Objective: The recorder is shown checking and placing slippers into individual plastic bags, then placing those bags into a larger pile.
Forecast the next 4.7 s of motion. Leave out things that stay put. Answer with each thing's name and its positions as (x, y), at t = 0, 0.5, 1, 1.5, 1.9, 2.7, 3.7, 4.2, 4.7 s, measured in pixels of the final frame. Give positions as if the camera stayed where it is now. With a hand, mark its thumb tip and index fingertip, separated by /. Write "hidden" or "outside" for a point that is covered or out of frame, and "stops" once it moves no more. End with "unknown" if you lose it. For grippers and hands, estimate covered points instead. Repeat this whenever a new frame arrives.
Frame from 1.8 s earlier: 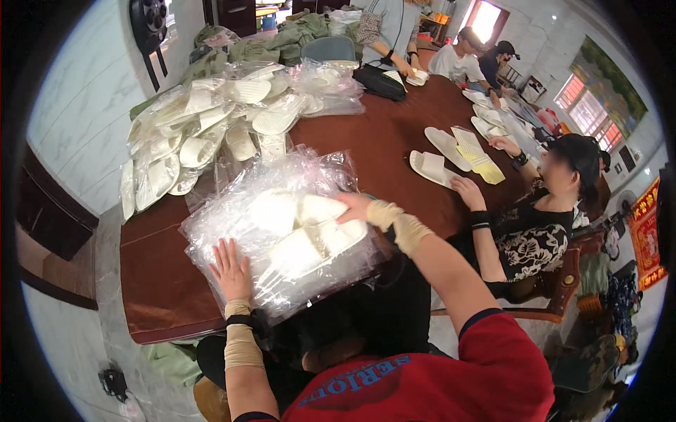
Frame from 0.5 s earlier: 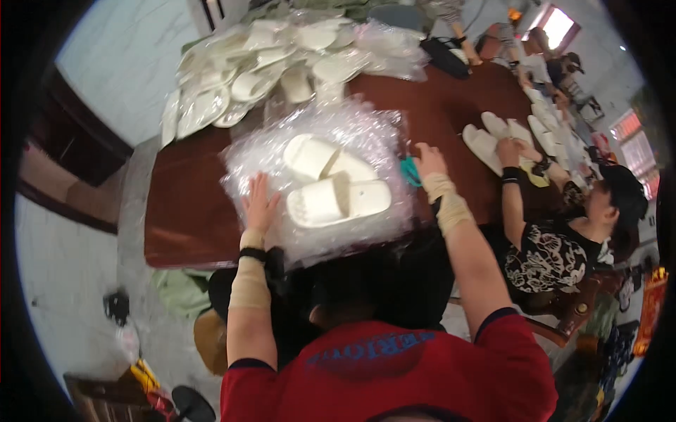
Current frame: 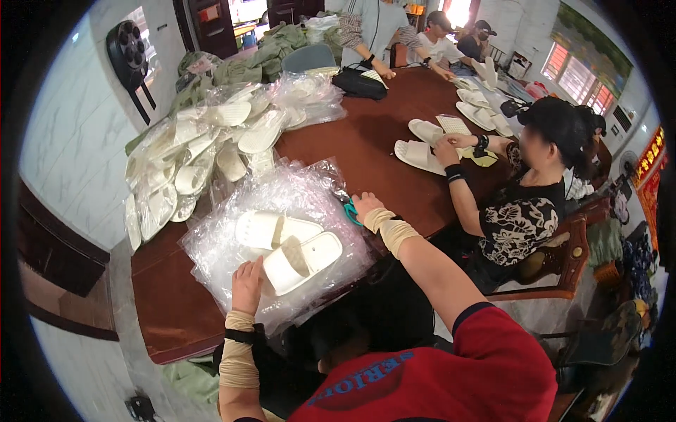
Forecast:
teal-handled scissors: (350, 210) (350, 210) (350, 210) (360, 218) (369, 215) (358, 199) (273, 257) (377, 205) (377, 200)
left hand: (260, 279)/(261, 260) (259, 272)/(257, 271) (256, 273)/(254, 273) (253, 266)/(250, 264) (248, 262)/(246, 259) (243, 260)/(243, 258) (235, 260)/(233, 258) (173, 392)/(175, 391) (194, 364)/(180, 358)
right hand: (359, 211)/(357, 201) (369, 221)/(363, 202) (466, 200)/(469, 200) (357, 213)/(356, 203) (370, 219)/(371, 203) (354, 210)/(357, 194) (289, 260)/(277, 247) (374, 201)/(371, 188) (288, 262)/(285, 257)

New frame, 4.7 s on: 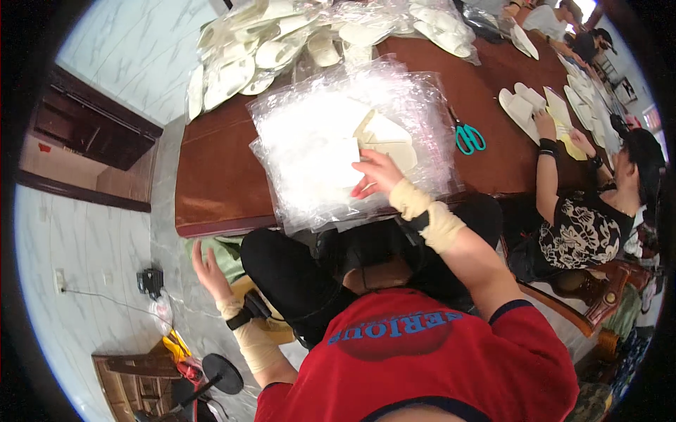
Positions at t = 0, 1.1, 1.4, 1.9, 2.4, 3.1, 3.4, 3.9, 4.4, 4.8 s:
white slipper: (359, 165) (376, 139) (371, 135) (481, 85) stops
white slipper: (359, 124) (342, 125) (340, 114) (487, 66) stops
white slipper: hidden hidden hidden hidden hidden hidden (383, 98) (360, 169) stops
white slipper: hidden hidden hidden hidden hidden outside (359, 44) (353, 128) stops
clear plastic bag: hidden hidden hidden hidden hidden outside (363, 73) (350, 149) (355, 149) (359, 146)
left hand: (212, 253)/(200, 245) (314, 158)/(310, 131) (309, 161)/(303, 133) (305, 161)/(300, 135) (287, 92)/(293, 85) outside (269, 41)/(278, 43) (306, 160)/(291, 137) (310, 160)/(298, 140) (314, 158)/(302, 138)
right hand: (353, 163)/(350, 157) (374, 161)/(376, 146) (367, 146)/(372, 135) (420, 122)/(415, 101) (407, 154)/(400, 130) (404, 154)/(398, 130) (408, 151)/(401, 128) (412, 152)/(406, 133) (406, 139)/(407, 141) (397, 147)/(403, 141)

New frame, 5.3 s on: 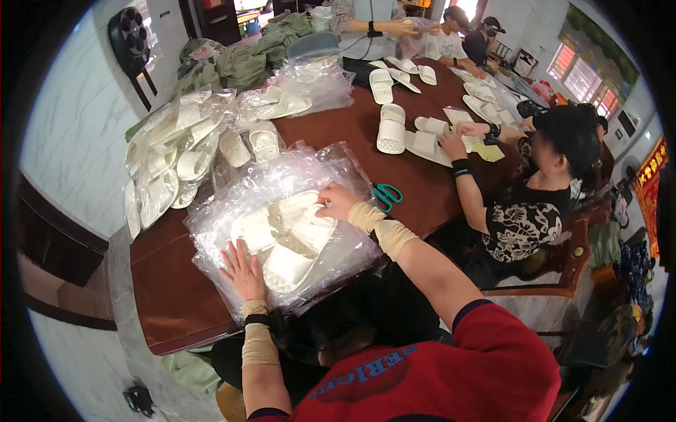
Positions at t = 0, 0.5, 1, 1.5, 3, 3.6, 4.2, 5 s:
teal-handled scissors: (383, 193) (383, 193) (383, 193) (383, 193) (378, 191) (296, 226) (299, 213) (348, 208)
white slipper: (299, 251) (286, 250) (294, 249) (335, 183) (297, 243) stops
white slipper: (275, 219) (266, 214) (269, 219) (323, 133) (269, 212) stops
left hand: (255, 256)/(240, 240) (214, 266)/(212, 256) (240, 265)/(228, 249) (241, 265)/(225, 252) (241, 255)/(240, 251) (239, 243)/(237, 239) (205, 251)/(199, 247) (213, 420)/(206, 421)
right hand: (320, 216)/(322, 204) (313, 218)/(308, 212) (316, 213)/(312, 206) (384, 161)/(381, 153) (384, 190)/(383, 182) (313, 230)/(298, 213) (310, 219)/(298, 204) (314, 213)/(310, 207)

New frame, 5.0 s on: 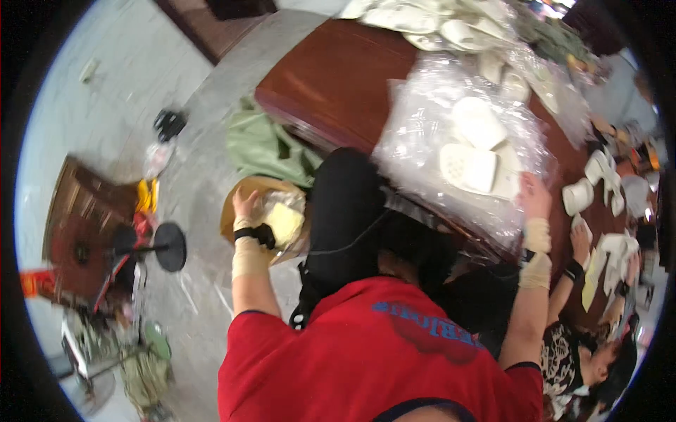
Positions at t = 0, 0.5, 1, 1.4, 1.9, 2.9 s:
teal-handled scissors: (532, 206) (539, 227) stops
white slipper: (481, 171) (479, 177) (523, 208) (498, 171) (589, 208) hidden
white slipper: (482, 124) (482, 124) (482, 124) (483, 139) (590, 196) hidden
white slipper: hidden hidden hidden (557, 96) (557, 96) (547, 117)
white slipper: hidden hidden hidden (557, 79) (557, 79) (573, 106)
clear plastic bag: hidden hidden hidden (559, 89) (559, 89) (565, 113)
left hand: (236, 191)/(228, 185) (454, 141)/(463, 119) (451, 145)/(460, 121) (446, 148)/(457, 125) stops
right hand: (515, 178)/(515, 172) (485, 175)/(502, 175) (517, 206)/(523, 195) (493, 173)/(495, 158) (590, 194)/(594, 192) (603, 113)/(599, 112)

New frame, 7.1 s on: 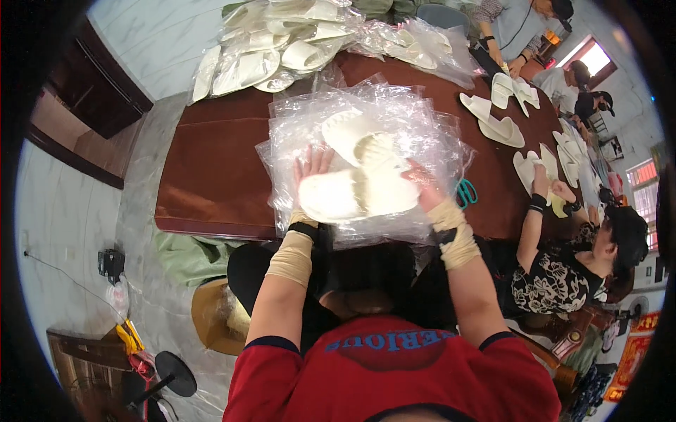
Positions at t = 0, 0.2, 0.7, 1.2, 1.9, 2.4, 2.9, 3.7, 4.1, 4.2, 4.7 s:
teal-handled scissors: (465, 190) (465, 190) (465, 190) (465, 190) (465, 190) (465, 190) (459, 198) (449, 172) (396, 152) (398, 152) (448, 184)
white slipper: (357, 195) (373, 192) (373, 195) (431, 200) (398, 193) stops
white slipper: (361, 142) (373, 149) (369, 150) (433, 159) (406, 155) (404, 151) stops
left hand: (336, 174)/(327, 149) (334, 168)/(328, 147) (307, 144)/(310, 125) (313, 160)/(291, 138) (315, 159)/(294, 140) (337, 165)/(332, 148) (362, 173)/(362, 162) (350, 153)/(354, 152) (360, 151)/(365, 151) (353, 155)/(358, 155) (152, 246)/(151, 235)
right hand: (403, 171)/(397, 160) (411, 164)/(406, 154) (396, 162)/(390, 147) (459, 169)/(453, 160) (430, 171)/(433, 160) (423, 170)/(426, 163) (455, 177)/(460, 169) (446, 173)/(458, 152) (399, 163)/(399, 140) (406, 162)/(408, 143) (453, 182)/(456, 180)

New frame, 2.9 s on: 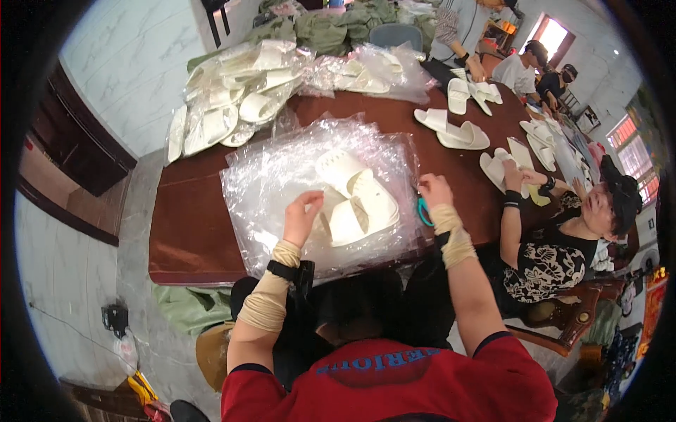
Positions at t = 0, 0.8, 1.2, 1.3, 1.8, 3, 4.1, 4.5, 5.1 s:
teal-handled scissors: (424, 209) (403, 187) (343, 180) (347, 179) (414, 199) (423, 194) stops
white slipper: (361, 218) (361, 218) (361, 218) (361, 218) (361, 218) (408, 224) (503, 166) stops
left hand: (321, 205)/(321, 195) (305, 189)/(309, 188) (312, 185)/(317, 185) (306, 190)/(311, 190) (145, 293)/(144, 284) (334, 171)/(330, 162) (254, 203)/(239, 205) (265, 204)/(272, 206) (273, 210)/(281, 212)
right hand: (417, 190)/(421, 181) (402, 188)/(411, 165) (351, 188)/(345, 167) (358, 186)/(356, 168) (419, 196)/(422, 193) (414, 222)/(408, 214) (391, 175)/(398, 169) (396, 176)/(405, 170) (397, 175)/(402, 173)

